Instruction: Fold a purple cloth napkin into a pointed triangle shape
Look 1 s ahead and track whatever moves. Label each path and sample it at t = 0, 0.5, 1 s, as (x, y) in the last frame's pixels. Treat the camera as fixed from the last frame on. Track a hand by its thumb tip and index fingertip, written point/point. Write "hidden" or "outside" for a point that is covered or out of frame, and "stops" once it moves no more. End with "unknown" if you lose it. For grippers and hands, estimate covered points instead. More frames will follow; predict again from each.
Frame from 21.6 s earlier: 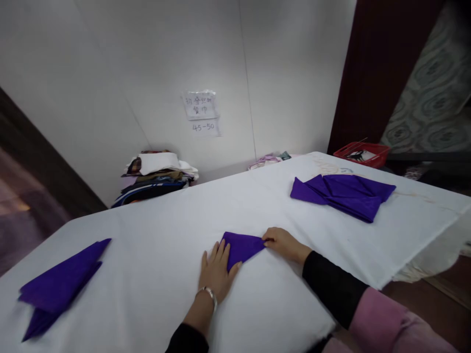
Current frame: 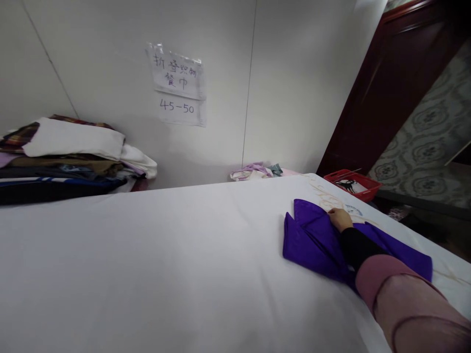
purple cloth napkin: (325, 231) (327, 229) (374, 276)
right hand: (329, 216)/(327, 216) (332, 212)/(325, 209) outside

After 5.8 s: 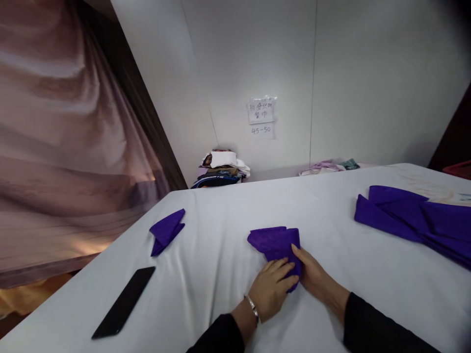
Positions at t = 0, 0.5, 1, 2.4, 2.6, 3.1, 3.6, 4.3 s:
purple cloth napkin: (278, 247) (283, 256) (279, 258) (277, 260) (275, 259) (269, 250) (270, 255) (262, 258)
left hand: (289, 289)/(302, 279) (262, 253)/(264, 246) (259, 249)/(261, 251) (257, 249)/(257, 261) (250, 245)/(249, 260) (218, 237)/(219, 246) (203, 238)/(204, 243) (200, 240)/(201, 240)
right hand: (293, 246)/(282, 241) (291, 249)/(283, 247) (291, 248)/(282, 240) (289, 251)/(287, 256) (293, 247)/(291, 251) (305, 238)/(306, 245) (312, 238)/(312, 239) (305, 244)/(301, 240)

